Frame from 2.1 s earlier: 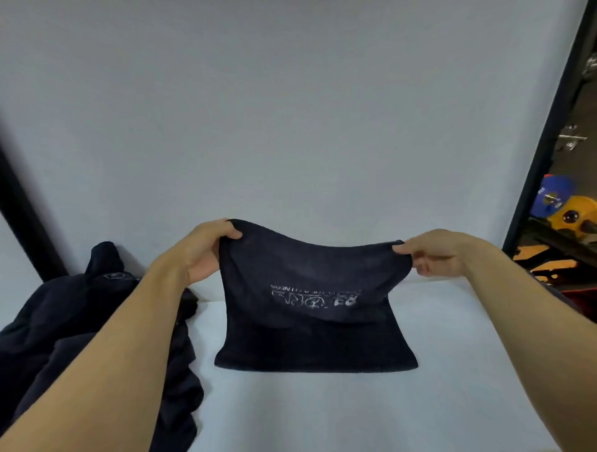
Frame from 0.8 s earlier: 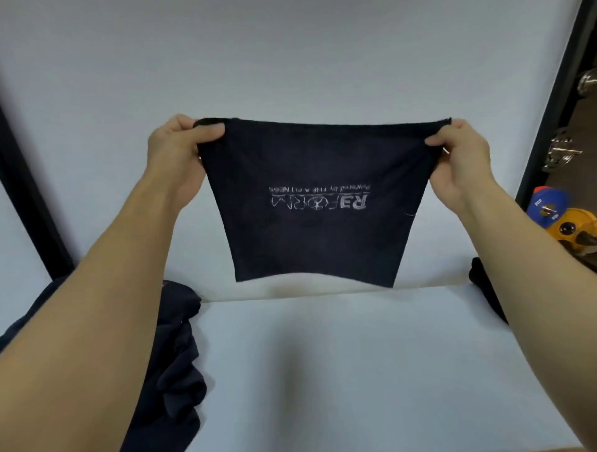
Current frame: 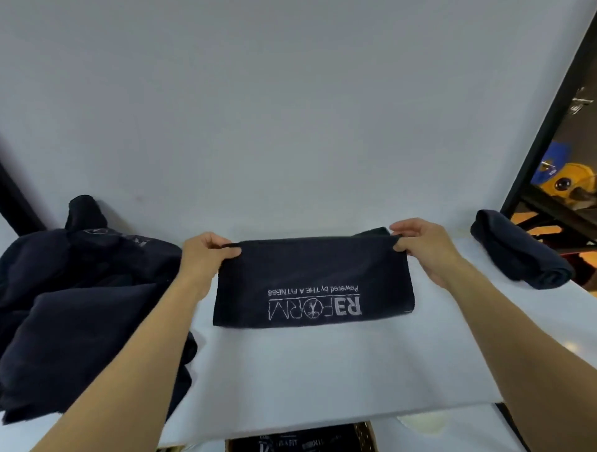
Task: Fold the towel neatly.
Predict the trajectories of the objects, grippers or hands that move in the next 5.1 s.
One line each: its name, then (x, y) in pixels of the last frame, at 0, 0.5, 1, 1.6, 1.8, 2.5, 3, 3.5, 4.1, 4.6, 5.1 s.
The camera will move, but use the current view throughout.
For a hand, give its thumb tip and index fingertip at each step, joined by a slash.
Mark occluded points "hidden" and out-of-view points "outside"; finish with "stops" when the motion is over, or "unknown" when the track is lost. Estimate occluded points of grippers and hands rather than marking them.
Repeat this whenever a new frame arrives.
navy towel with white logo: (314, 281) (308, 286) (309, 297) (289, 324) (290, 322) (288, 313) (293, 329) (292, 329) (304, 330) (291, 317) (291, 320)
left hand: (240, 255)/(231, 248) (281, 272)/(270, 254) (234, 258)/(232, 244) (262, 283)/(254, 266) (307, 386)/(299, 346) (332, 370)/(328, 372) (296, 241)/(317, 235) (296, 243)/(302, 243) (314, 238)/(318, 237) (280, 266)/(271, 249) (277, 433)/(284, 358)
right hand: (398, 252)/(389, 234) (338, 265)/(337, 251) (367, 288)/(372, 288) (352, 357)/(366, 368) (355, 326)/(360, 335) (329, 306)/(330, 312) (318, 333)/(322, 310) (330, 333)/(329, 314) (350, 342)/(352, 327) (281, 371)/(292, 328) (342, 394)/(325, 371)

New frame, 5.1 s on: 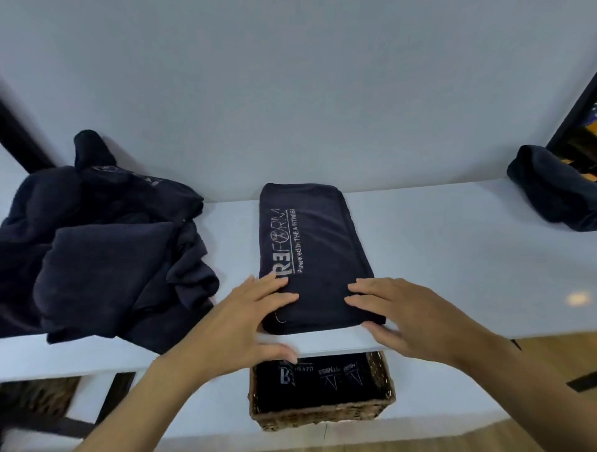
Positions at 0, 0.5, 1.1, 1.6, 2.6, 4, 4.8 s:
navy towel with white logo: (312, 257) (314, 277) (314, 263) (315, 250) (303, 243) (296, 253) (292, 227)
left hand: (302, 357)/(306, 293) (284, 350)/(284, 324) (285, 277)/(291, 281) (294, 309)/(290, 281) (298, 262)/(289, 262) (294, 291)/(295, 250) (292, 235)/(290, 218)
right hand: (364, 327)/(346, 306) (368, 315)/(352, 312) (345, 306)/(327, 303) (327, 280)/(313, 270) (323, 257)/(313, 254) (311, 261)/(301, 250) (306, 245)/(299, 215)

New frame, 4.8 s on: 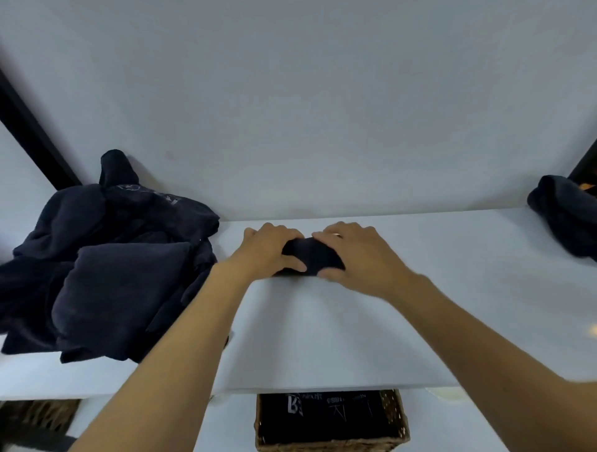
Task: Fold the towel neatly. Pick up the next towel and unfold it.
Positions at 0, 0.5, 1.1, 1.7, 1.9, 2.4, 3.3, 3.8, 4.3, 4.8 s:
navy towel with white logo: (311, 255) (371, 248) (520, 220) (524, 206) (501, 220) stops
navy towel with white logo: (126, 298) (126, 298) (126, 298) (126, 298) (126, 298) (129, 290) (168, 254) (186, 145) (194, 99) (181, 90)
left hand: (308, 260)/(306, 241) (373, 234)/(361, 219) (547, 256)/(535, 218) (522, 236)/(514, 211) (392, 236)/(400, 222) (183, 315)/(187, 299) (207, 176)/(199, 157) (94, 23)/(115, 56) outside outside
right hand: (321, 270)/(315, 239) (381, 250)/(385, 243) (548, 223)/(551, 237) (518, 209)/(510, 202) (400, 217)/(392, 196) (187, 345)/(191, 305) (222, 132)/(201, 139) outside outside outside

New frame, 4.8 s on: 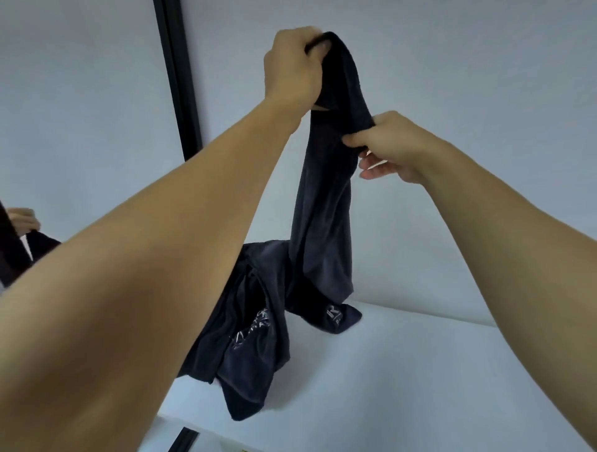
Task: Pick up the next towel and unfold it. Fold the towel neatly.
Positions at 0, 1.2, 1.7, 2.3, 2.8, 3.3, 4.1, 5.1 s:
navy towel with white logo: (325, 196) (493, 220) (465, 251) (472, 199) (517, 134) (531, 311) (439, 359) (490, 432)
left hand: (317, 45)/(327, 58) (444, 61)/(466, 54) (413, 126)/(418, 127) (396, 68)/(412, 55) outside (394, 170)/(366, 198) (371, 271)/(363, 271) outside
right hand: (346, 141)/(344, 142) (587, 100)/(555, 78) (590, 192)/(589, 197) outside outside outside (515, 293)/(506, 293) outside

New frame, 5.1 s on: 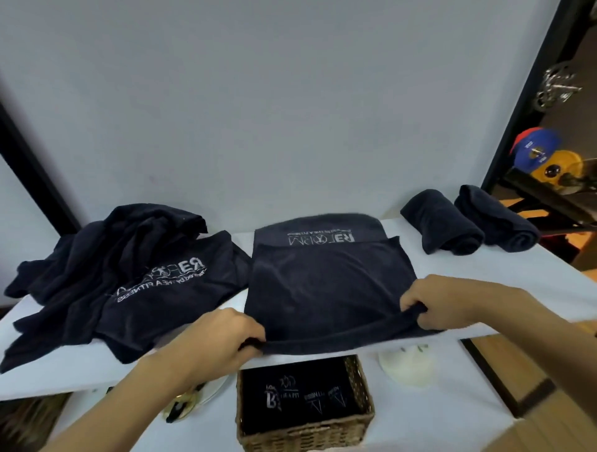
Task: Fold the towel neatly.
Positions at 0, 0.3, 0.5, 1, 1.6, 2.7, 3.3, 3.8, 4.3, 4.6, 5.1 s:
navy towel with white logo: (328, 284) (332, 296) (337, 299) (336, 300) (329, 288) (328, 282) (328, 128) (331, 285) (321, 263) (317, 265) (324, 261)
left hand: (265, 340)/(268, 340) (295, 334)/(272, 340) (286, 266)/(282, 250) (278, 257)/(271, 252) (264, 223)/(260, 228) (274, 223)/(266, 221) (241, 98)/(223, 92) (257, 313)/(240, 303) (260, 236)/(253, 236) (260, 232)/(255, 232) (273, 229)/(268, 228)
right hand: (418, 318)/(406, 325) (398, 319)/(401, 320) (398, 254)/(400, 246) (386, 213)/(395, 217) (373, 213)/(372, 218) (358, 210)/(361, 208) (437, 59)/(444, 51) (446, 293)/(446, 280) (378, 228)/(378, 226) (380, 231)/(380, 230) (374, 221)/(375, 222)

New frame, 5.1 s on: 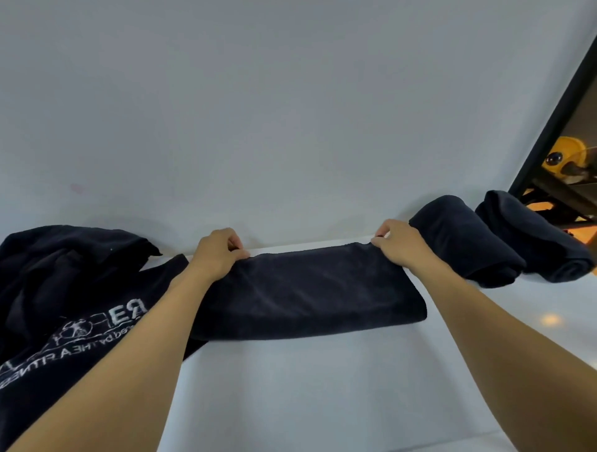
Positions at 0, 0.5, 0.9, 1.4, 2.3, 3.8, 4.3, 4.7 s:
navy towel with white logo: (312, 293) (310, 292) (307, 357) (303, 305) (332, 332) (333, 351) (337, 336) (335, 341)
left hand: (247, 251)/(239, 251) (236, 271)/(229, 269) (188, 392)/(199, 386) (257, 265)/(247, 248) (222, 279)/(242, 255) (365, 318)/(358, 301) (378, 339)/(361, 300) outside/(374, 382)
right hand: (377, 238)/(378, 240) (397, 231)/(391, 233) (438, 324)/(428, 308) (345, 252)/(347, 232) (421, 342)/(430, 331) (357, 264)/(363, 264) (385, 260)/(386, 254) (395, 258)/(399, 250)

